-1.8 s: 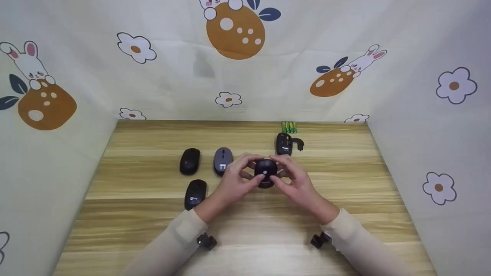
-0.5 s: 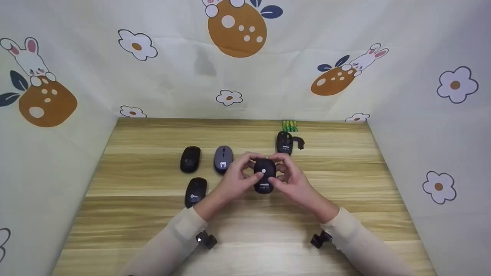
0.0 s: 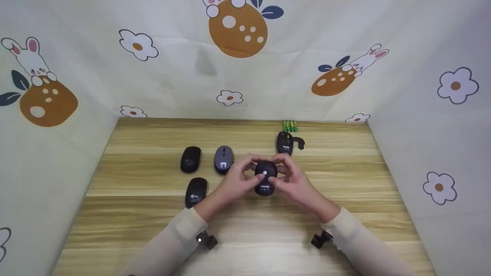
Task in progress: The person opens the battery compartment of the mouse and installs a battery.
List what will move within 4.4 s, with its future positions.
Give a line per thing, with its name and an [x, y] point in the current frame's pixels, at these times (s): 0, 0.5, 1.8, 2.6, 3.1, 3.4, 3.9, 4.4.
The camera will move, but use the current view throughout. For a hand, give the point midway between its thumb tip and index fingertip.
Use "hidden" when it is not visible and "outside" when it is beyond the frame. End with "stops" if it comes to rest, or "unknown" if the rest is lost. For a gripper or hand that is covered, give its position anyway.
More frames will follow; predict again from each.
black mouse's curved battery cover: [269, 166] [271, 164] [287, 152] [306, 142] [315, 139] stops
right hand: [266, 173] [267, 169] [283, 155] [304, 146] [311, 142] stops

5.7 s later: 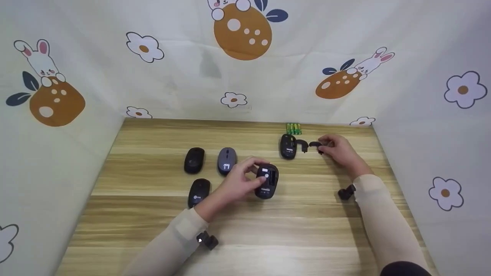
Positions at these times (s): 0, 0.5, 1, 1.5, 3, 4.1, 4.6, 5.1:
green battery: [299, 129] [299, 129] [299, 129] [301, 128] [307, 128] [302, 134] [295, 139] [286, 149]
right hand: [316, 146] [312, 136] [300, 130] [297, 130] [302, 129] [300, 134] [294, 138] [286, 148]

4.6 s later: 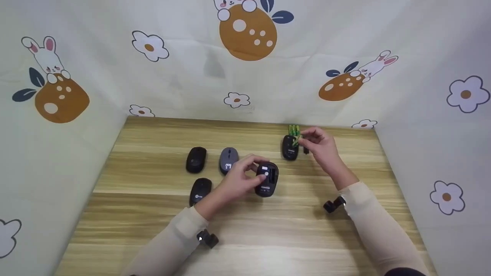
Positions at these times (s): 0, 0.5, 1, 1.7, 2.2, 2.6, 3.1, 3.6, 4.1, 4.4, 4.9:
green battery: [297, 140] [288, 150] [280, 161] [275, 172] [275, 175] [275, 174] [275, 173] [275, 173] [276, 174] [276, 171] [273, 167]
right hand: [296, 140] [289, 149] [280, 158] [272, 170] [271, 173] [271, 170] [271, 167] [270, 167] [271, 166] [269, 169] [269, 177]

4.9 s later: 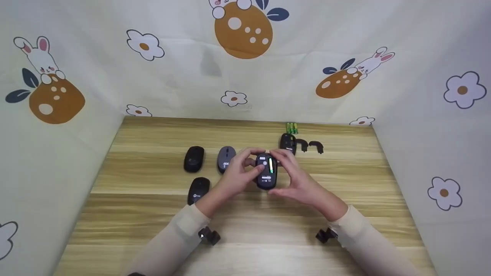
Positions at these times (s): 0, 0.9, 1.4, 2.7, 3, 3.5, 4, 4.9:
black wireless mouse: [266, 171] [269, 159] [272, 148] [273, 142] stops
green battery: [271, 166] [274, 153] [276, 143] stops
left hand: [262, 161] [265, 162] [267, 151] [269, 146] [269, 147] [269, 148] [269, 148] [261, 144]
right hand: [266, 175] [269, 162] [271, 152] [271, 146] stops

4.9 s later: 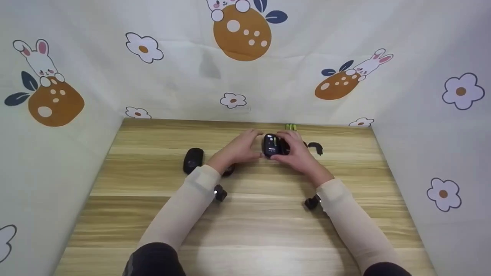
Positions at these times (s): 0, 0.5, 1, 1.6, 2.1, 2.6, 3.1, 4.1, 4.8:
gray wireless mouse: [224, 157] [224, 157] [224, 157] [226, 162] [225, 163] [226, 164] [234, 163] [254, 164] [260, 167]
left hand: [260, 146] [248, 151] [231, 160] [225, 165] [224, 165] [225, 167] [231, 166] [250, 166] [256, 168]
right hand: [270, 148] [260, 153] [239, 161] [228, 163] [224, 165] [225, 166] [231, 167] [252, 167] [259, 167]

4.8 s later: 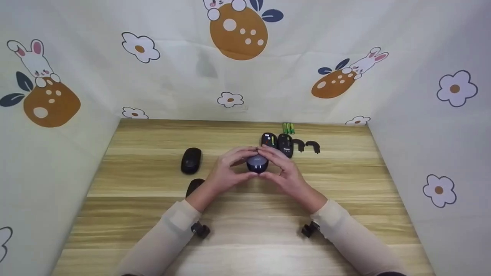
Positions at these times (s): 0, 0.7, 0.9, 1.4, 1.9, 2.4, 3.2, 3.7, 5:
gray wireless mouse: [257, 163] [261, 165] [261, 165] [262, 166] [262, 168] [262, 175] [260, 177] [261, 177] [263, 181]
left hand: [254, 167] [256, 168] [257, 168] [257, 169] [258, 170] [259, 167] [258, 167] [259, 168] [262, 173]
right hand: [256, 166] [258, 169] [260, 169] [261, 169] [262, 170] [262, 168] [261, 170] [261, 171] [267, 162]

